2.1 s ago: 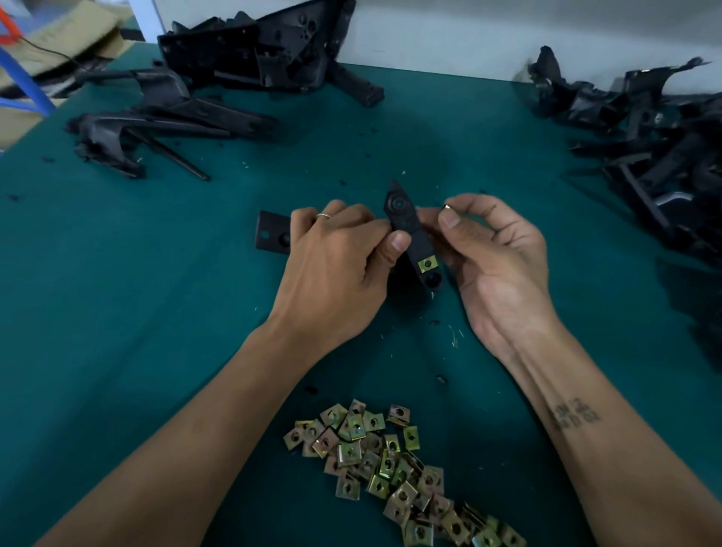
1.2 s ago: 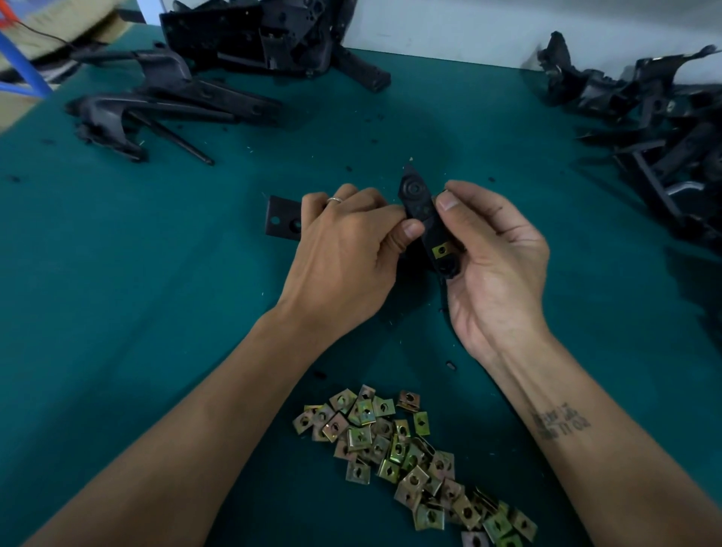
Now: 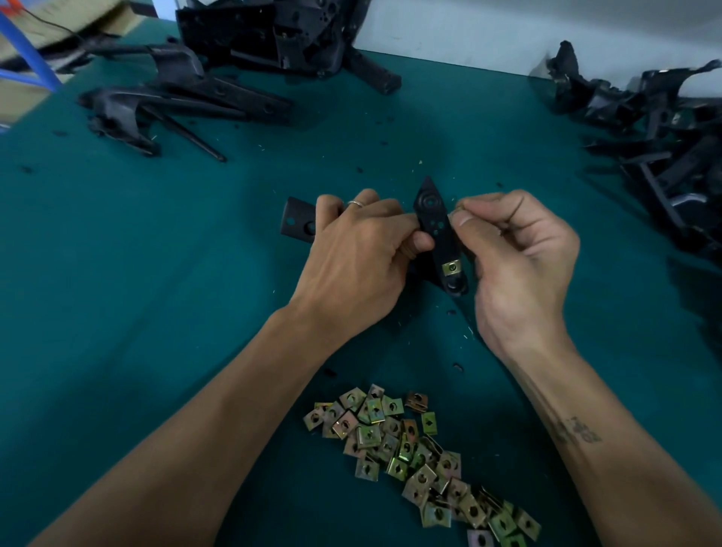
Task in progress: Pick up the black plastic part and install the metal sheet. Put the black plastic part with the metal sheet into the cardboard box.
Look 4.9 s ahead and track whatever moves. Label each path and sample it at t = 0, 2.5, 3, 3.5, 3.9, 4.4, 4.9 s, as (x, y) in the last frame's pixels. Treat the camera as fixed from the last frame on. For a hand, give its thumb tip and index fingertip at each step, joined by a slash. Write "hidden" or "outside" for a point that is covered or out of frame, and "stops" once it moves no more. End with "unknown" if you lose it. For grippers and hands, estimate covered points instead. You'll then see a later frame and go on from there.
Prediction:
black plastic angled bracket: (434, 237) outside outside hidden hidden hidden hidden
black plastic angled bracket: (372, 71) (372, 71) (372, 71) (372, 71) (372, 71) (369, 52) (449, 29)
right hand: (453, 216)/(465, 213) outside outside outside (395, 94)/(385, 93) (395, 79)/(396, 77) (457, 102)/(462, 100)

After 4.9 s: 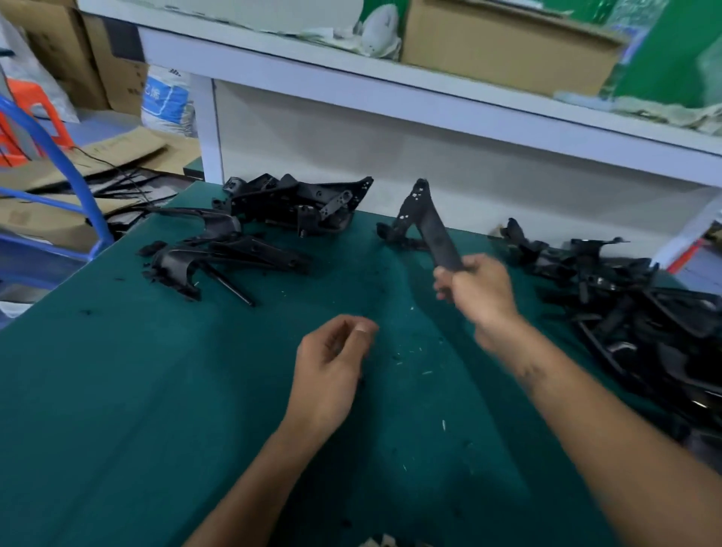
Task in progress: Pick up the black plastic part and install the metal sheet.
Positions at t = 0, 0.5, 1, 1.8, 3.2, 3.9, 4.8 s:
black plastic angled bracket: (432, 229) (437, 311) (415, 378) (398, 361) (408, 368) (401, 368) (399, 365)
small silvery metal clip: hidden hidden hidden (467, 381) (439, 377) (424, 388) (420, 379)
left hand: (367, 324)/(380, 336) (402, 265)/(435, 304) (430, 363)/(402, 327) (422, 376)/(392, 370) (417, 372)/(380, 381) (405, 366)/(377, 379) (397, 356)/(373, 384)
right hand: (440, 274)/(443, 271) (383, 415)/(370, 412) (435, 531)/(427, 508) (464, 388)/(463, 372) (442, 382)/(450, 371) (453, 381)/(432, 389) (404, 523)/(417, 508)

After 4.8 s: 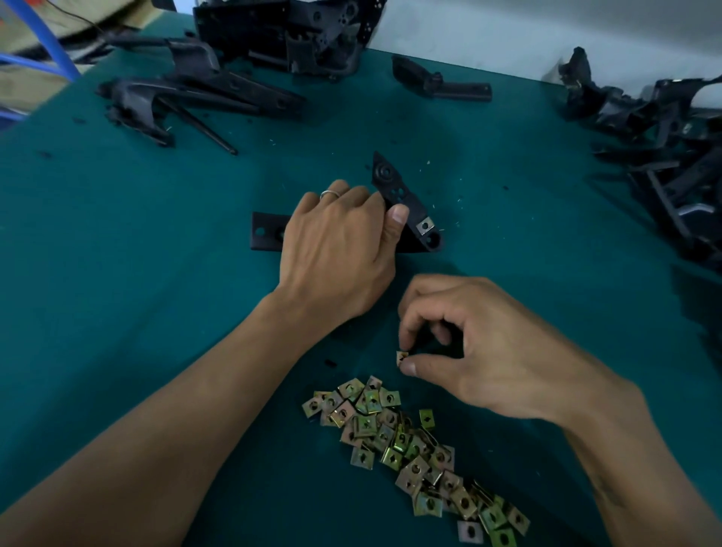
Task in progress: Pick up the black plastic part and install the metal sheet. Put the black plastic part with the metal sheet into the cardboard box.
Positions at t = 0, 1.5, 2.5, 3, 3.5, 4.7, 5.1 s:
black plastic angled bracket: (400, 209) (455, 268) (435, 232) outside outside hidden hidden
small silvery metal clip: (425, 226) (468, 306) hidden hidden outside hidden hidden
small brass metal clip: (403, 359) (471, 258) (443, 220) outside outside hidden hidden
left hand: (398, 197)/(368, 232) (457, 263)/(420, 266) (424, 226)/(400, 247) unknown
right hand: (393, 368)/(409, 354) (457, 254)/(473, 261) (453, 235)/(440, 219) (570, 321)/(644, 238) unknown

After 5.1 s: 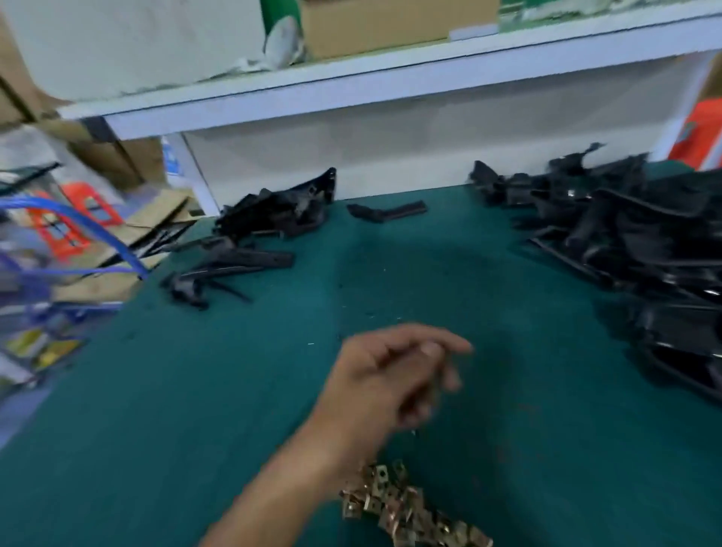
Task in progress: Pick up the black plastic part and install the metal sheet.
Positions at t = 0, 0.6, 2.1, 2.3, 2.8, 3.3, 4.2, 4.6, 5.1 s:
black plastic angled bracket: (386, 213) (386, 213) (357, 268) (377, 298) (375, 314) (385, 324) stops
small yellow-green metal clip: (398, 468) (398, 468) (398, 468) (398, 468) (398, 447) (405, 312) (403, 323) stops
left hand: (437, 346)/(467, 354) (329, 306)/(336, 313) (346, 268)/(322, 321) (358, 292)/(339, 336) (350, 308)/(341, 348) (372, 320)/(352, 349) stops

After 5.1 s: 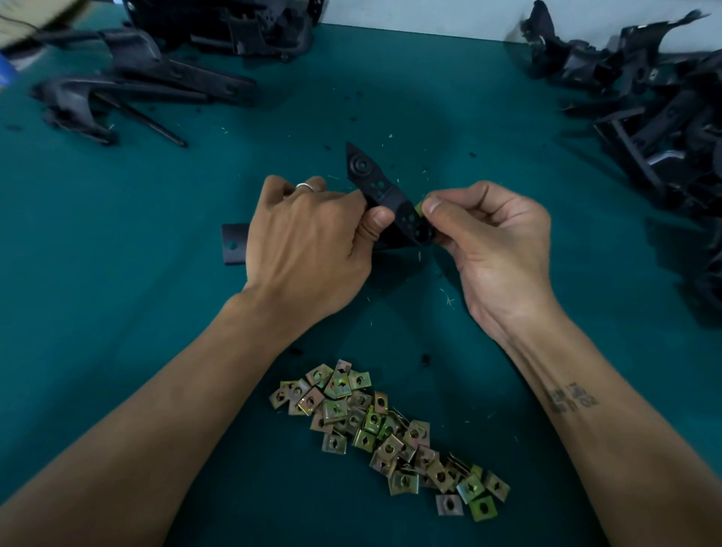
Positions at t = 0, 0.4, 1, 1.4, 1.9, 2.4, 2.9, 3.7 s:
black plastic angled bracket: (386, 203) (381, 203) (378, 200) (373, 194) (377, 191) (393, 203) (392, 201) (396, 215)
small yellow-green metal clip: (420, 209) (416, 211) (411, 211) (402, 209) (405, 210) (417, 223) (416, 220) (419, 241)
small brass metal clip: (496, 487) (496, 487) (496, 487) (496, 487) (496, 487) (496, 487) (530, 330) (434, 184)
left hand: (382, 198)/(343, 231) (377, 196)/(340, 234) (373, 190)/(342, 229) (360, 183)/(333, 226) (374, 181)/(337, 223) (385, 186)/(347, 232) (379, 182)/(345, 234) (386, 201)/(353, 246)
right hand: (424, 208)/(434, 206) (418, 215)/(431, 213) (414, 216)/(426, 215) (409, 211)/(425, 221) (463, 220)/(442, 209) (515, 518)/(493, 459) (536, 337)/(534, 328) (436, 193)/(430, 185)

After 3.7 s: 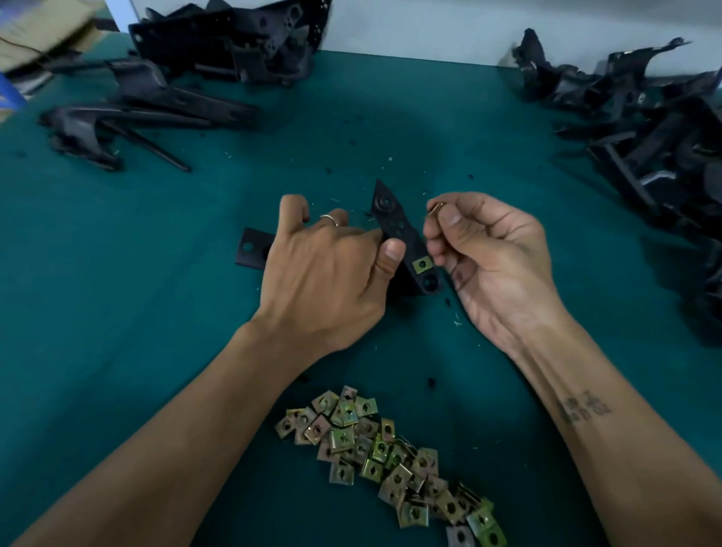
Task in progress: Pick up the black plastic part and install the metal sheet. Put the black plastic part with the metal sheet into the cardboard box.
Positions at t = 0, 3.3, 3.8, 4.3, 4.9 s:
black plastic angled bracket: (399, 239) outside hidden hidden hidden
black plastic angled bracket: (195, 102) (195, 102) (195, 102) (195, 102) (214, 83)
left hand: (390, 226)/(357, 270) outside outside (306, 179)/(325, 189) (299, 177)/(312, 195)
right hand: (438, 218)/(432, 210) outside unknown

